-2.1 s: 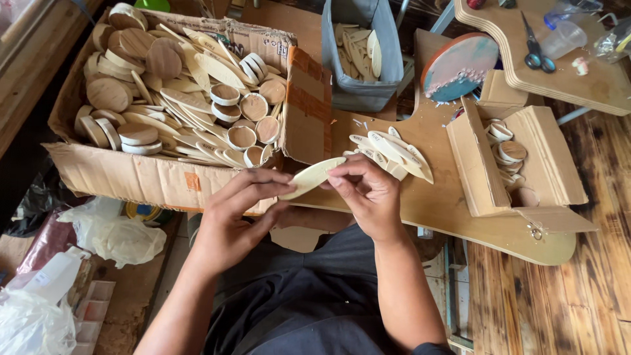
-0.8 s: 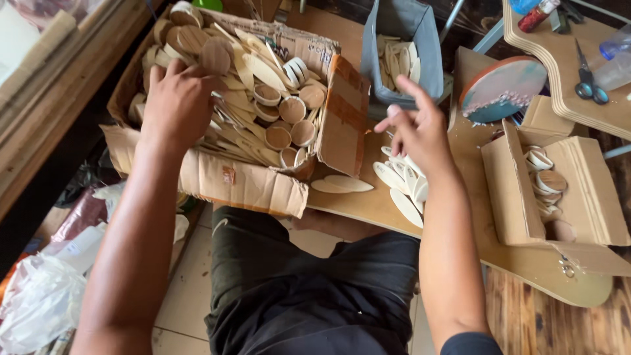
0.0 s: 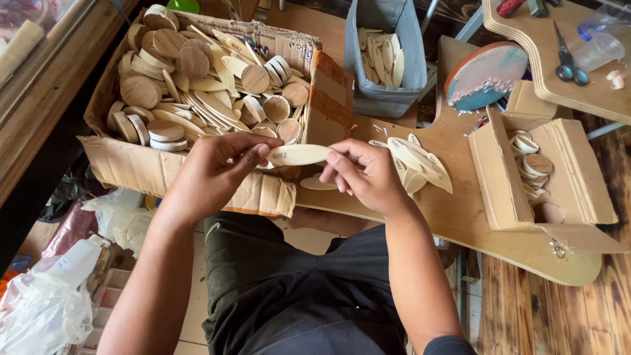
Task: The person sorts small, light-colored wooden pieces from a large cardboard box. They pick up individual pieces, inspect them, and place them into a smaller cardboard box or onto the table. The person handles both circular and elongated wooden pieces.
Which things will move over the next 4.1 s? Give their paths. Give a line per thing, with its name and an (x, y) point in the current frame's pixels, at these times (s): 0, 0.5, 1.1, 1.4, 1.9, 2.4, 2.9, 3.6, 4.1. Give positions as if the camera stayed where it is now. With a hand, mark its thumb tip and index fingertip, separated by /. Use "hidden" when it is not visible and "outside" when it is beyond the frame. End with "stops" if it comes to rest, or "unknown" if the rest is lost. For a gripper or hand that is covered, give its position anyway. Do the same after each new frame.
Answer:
pale oval wooden piece: (299, 155) (314, 144) hidden hidden hidden hidden hidden hidden hidden
pale oval wooden piece: hidden hidden hidden hidden (293, 138) (312, 159) hidden hidden hidden
pale oval wooden piece: hidden hidden hidden hidden hidden hidden hidden (305, 150) (314, 174)
left hand: (270, 150)/(282, 145) (276, 158)/(279, 142) (211, 71)/(235, 56) (237, 79)/(233, 71) (259, 143)/(273, 143) (295, 164)/(299, 152) (199, 77)/(216, 65) (279, 160)/(298, 145) (292, 179)/(294, 170)
right hand: (329, 157)/(318, 157) (349, 151)/(342, 138) (403, 85)/(406, 64) (395, 92)/(389, 70) (318, 146)/(309, 129) (334, 169)/(327, 155) (391, 79)/(408, 58) (328, 151)/(320, 138) (340, 180)/(334, 167)

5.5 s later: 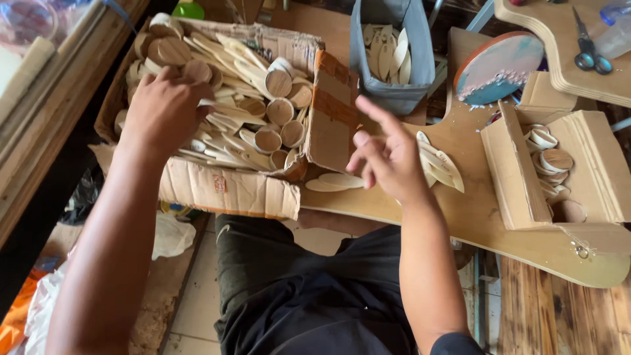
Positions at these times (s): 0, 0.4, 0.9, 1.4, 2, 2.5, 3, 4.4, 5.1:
pale oval wooden piece: hidden (255, 126) (306, 169) (304, 166) (398, 48) hidden hidden hidden hidden
pale oval wooden piece: hidden hidden hidden hidden hidden hidden (247, 103) (430, 161) hidden
left hand: (203, 109)/(214, 101) (227, 139)/(247, 116) (279, 165)/(285, 166) (276, 173)/(284, 153) (280, 175)/(287, 162) (284, 184)/(286, 178) (252, 168)/(252, 149) (160, 111)/(167, 99) (257, 108)/(262, 105)
right hand: (357, 134)/(359, 95) (322, 156)/(314, 133) (337, 172)/(319, 176) (329, 182)/(321, 160) (408, 67)/(416, 59) (232, 127)/(224, 122) (272, 123)/(272, 126) (444, 173)/(449, 161) (388, 194)/(382, 178)

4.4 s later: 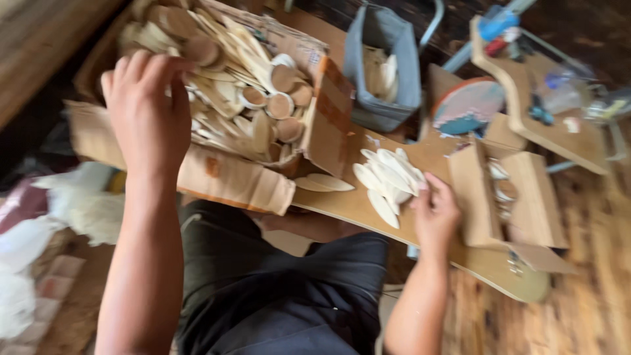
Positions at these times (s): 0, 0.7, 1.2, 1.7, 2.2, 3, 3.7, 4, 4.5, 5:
pale oval wooden piece: hidden (276, 85) (367, 199) (428, 131) hidden hidden hidden hidden hidden hidden
pale oval wooden piece: hidden hidden hidden hidden hidden (315, 142) (336, 178) (424, 71) hidden hidden
left hand: (173, 76)/(186, 65) (276, 93)/(278, 92) (346, 189)/(349, 190) (301, 154)/(309, 125) (213, 78)/(216, 75) (312, 137)/(302, 128) (316, 162)/(328, 147) (291, 139)/(293, 115) (227, 113)/(224, 105) (246, 92)/(244, 86)
right hand: (421, 186)/(426, 176) (380, 195)/(376, 180) (377, 211)/(376, 199) (435, 147)/(430, 137) (409, 150)/(426, 123) (345, 186)/(342, 164) (355, 191)/(357, 179) (429, 95)/(443, 84) (381, 174)/(400, 138) (365, 184)/(363, 158)

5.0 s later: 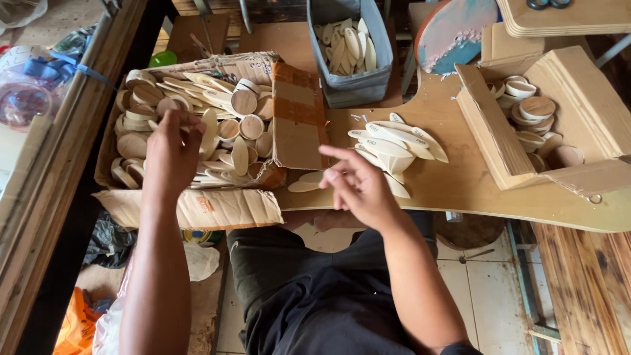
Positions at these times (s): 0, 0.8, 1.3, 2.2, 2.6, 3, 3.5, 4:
pale oval wooden piece: (207, 133) (288, 175) (324, 123) hidden hidden hidden hidden hidden
pale oval wooden piece: hidden hidden hidden (191, 120) (291, 181) (300, 175) (336, 175) (328, 194)
left hand: (204, 134)/(202, 129) (271, 169)/(273, 165) (241, 154)/(253, 144) (189, 126)/(191, 123) (257, 175)/(266, 176) (266, 177)/(273, 161) (218, 165)/(212, 150) (159, 168)/(161, 152)
right hand: (330, 174)/(322, 149) (310, 184)/(307, 179) (339, 141)/(336, 144) (329, 161)/(322, 139) (316, 183)/(307, 182) (321, 185)/(312, 172) (347, 183)/(349, 186) (338, 200)/(337, 185)

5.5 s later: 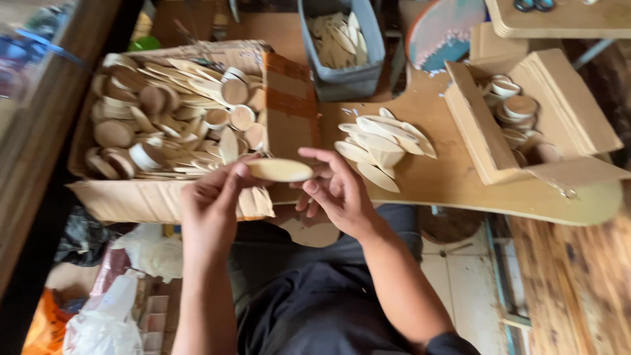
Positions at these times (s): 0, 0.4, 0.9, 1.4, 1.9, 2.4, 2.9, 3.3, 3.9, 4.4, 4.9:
pale oval wooden piece: (278, 171) (297, 183) (307, 178) (335, 191) (330, 186) (329, 186) (338, 178) stops
pale oval wooden piece: hidden hidden hidden hidden hidden hidden (300, 204) (305, 221) hidden hidden hidden
left hand: (244, 161)/(257, 169) (284, 183)/(287, 181) (279, 188)/(279, 181) (164, 169)/(152, 140) (141, 141)/(145, 125) (170, 137)/(172, 133) (278, 217)/(278, 201) (274, 223)/(278, 226) (230, 214)/(225, 214) (172, 207)/(151, 190) (161, 207)/(144, 188)
right hand: (304, 184)/(301, 158) (321, 180)/(311, 179) (335, 184)/(330, 177) (351, 193)/(347, 181) (331, 186)/(333, 181) (331, 182)/(332, 179) (325, 206)/(318, 195) (327, 231)/(330, 210) (339, 73)/(348, 30) (194, 144)/(184, 141) (193, 142)/(203, 153)

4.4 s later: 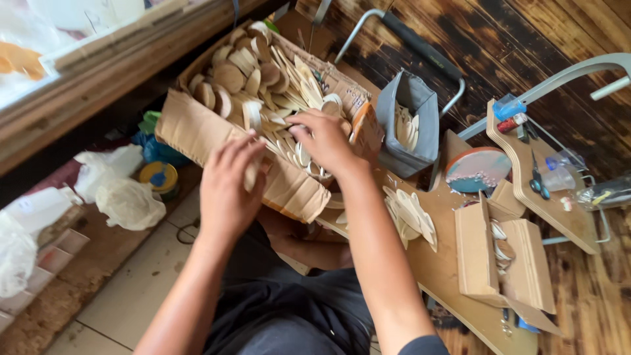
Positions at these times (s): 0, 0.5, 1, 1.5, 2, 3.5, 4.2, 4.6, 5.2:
pale oval wooden piece: hidden (286, 122) (305, 197) (345, 218) (366, 206) hidden hidden hidden hidden
pale oval wooden piece: hidden hidden hidden hidden hidden hidden (373, 192) (378, 220) (384, 225)
left hand: (259, 168)/(261, 146) (258, 164)/(260, 141) (285, 178)/(296, 181) (324, 220)/(329, 211) (319, 206)/(322, 196) (271, 124)/(268, 115) (365, 185)/(367, 176) (368, 202)/(365, 207) (360, 212)/(365, 205)
right hand: (292, 131)/(286, 123) (306, 131)/(303, 143) (331, 203)/(317, 216) (358, 226)/(363, 222) (384, 227)/(377, 223) (413, 225)/(429, 208) (392, 230)/(391, 203) (406, 227)/(386, 215) (388, 237)/(397, 214)

